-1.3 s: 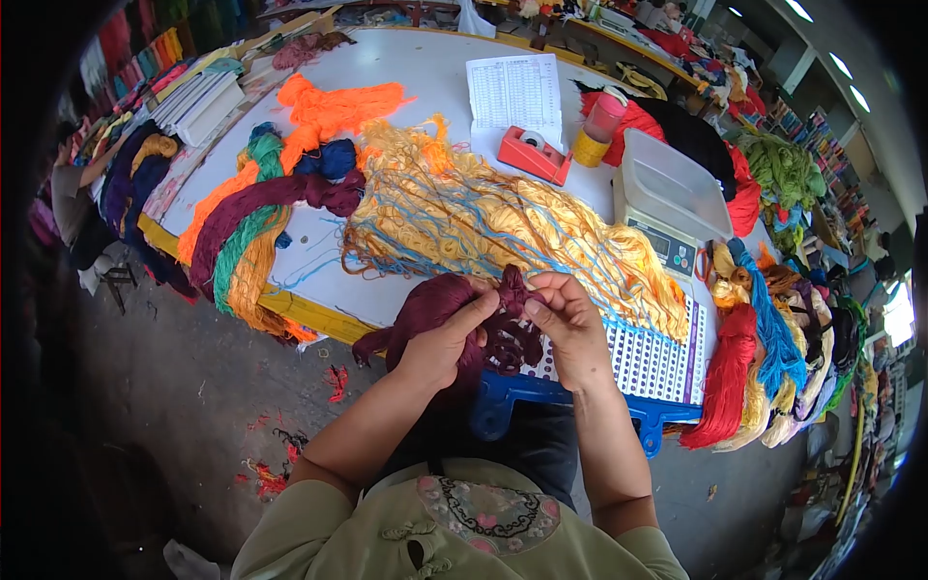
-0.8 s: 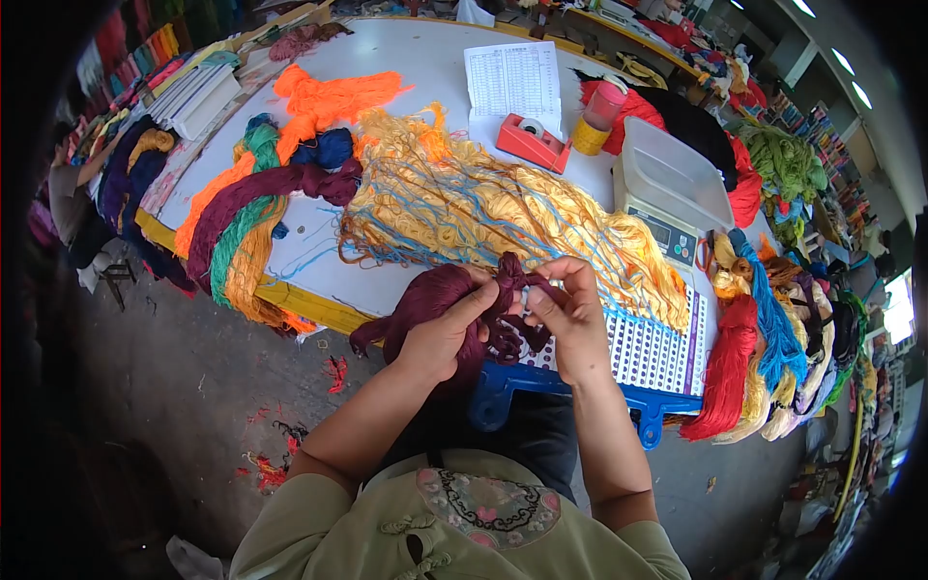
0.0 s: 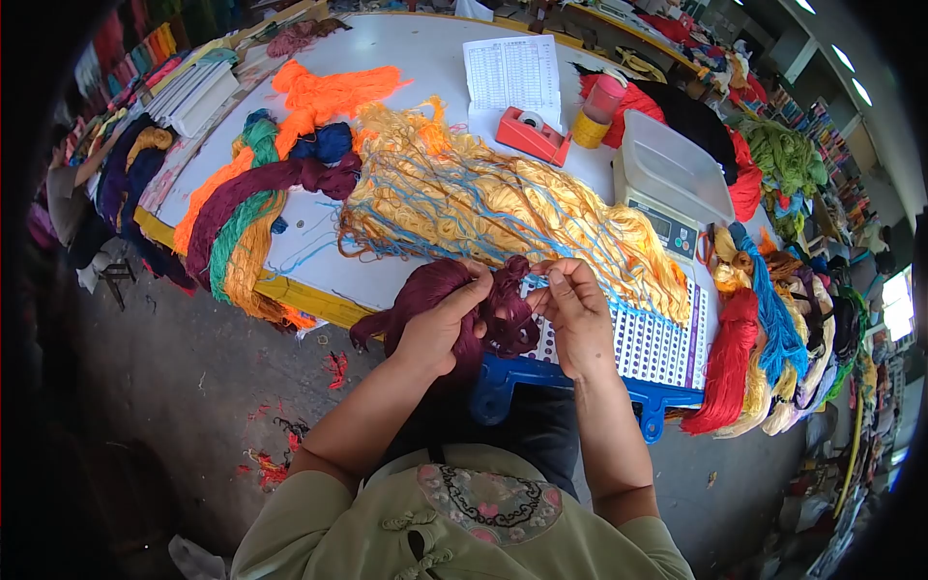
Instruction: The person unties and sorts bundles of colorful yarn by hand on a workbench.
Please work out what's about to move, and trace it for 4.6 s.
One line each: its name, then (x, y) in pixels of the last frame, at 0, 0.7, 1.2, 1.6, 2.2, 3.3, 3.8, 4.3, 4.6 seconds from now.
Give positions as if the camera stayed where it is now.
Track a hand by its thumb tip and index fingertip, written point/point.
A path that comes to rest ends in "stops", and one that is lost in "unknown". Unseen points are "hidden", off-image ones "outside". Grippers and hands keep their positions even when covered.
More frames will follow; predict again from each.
maroon yarn skein: (438, 296) (434, 291) (422, 292) (381, 273) (301, 266) (464, 273) (476, 277) (477, 282) (475, 285)
left hand: (484, 278)/(487, 276) (480, 277)/(480, 273) (481, 302)/(483, 287) (419, 252)/(422, 261) (343, 229)/(340, 229) (529, 272)/(526, 282) (528, 269)/(524, 301) (533, 273)/(530, 305) (538, 280)/(533, 308)
right hand: (554, 274)/(545, 271) (544, 275)/(551, 268) (551, 274)/(540, 293) (622, 248)/(608, 271) (633, 263)/(636, 261) (622, 305)/(617, 290) (544, 309)/(555, 290) (561, 295)/(571, 287) (554, 299)/(563, 293)

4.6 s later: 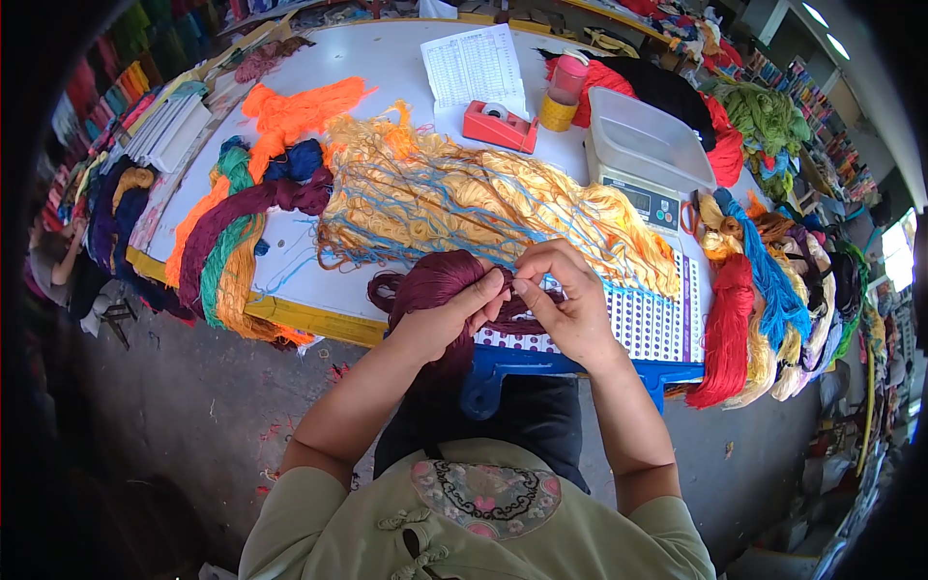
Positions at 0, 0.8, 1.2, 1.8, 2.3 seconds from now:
maroon yarn skein: (439, 283) (439, 282) (435, 286) (431, 290) (323, 320)
left hand: (500, 270)/(501, 299) (489, 267)/(509, 279) (498, 277)/(505, 296) (466, 264)/(490, 264) (252, 239)/(260, 233)
right hand: (521, 287)/(528, 280) (529, 282)/(536, 265) (532, 279)/(542, 254) (503, 318)/(513, 293) (592, 364)/(596, 365)

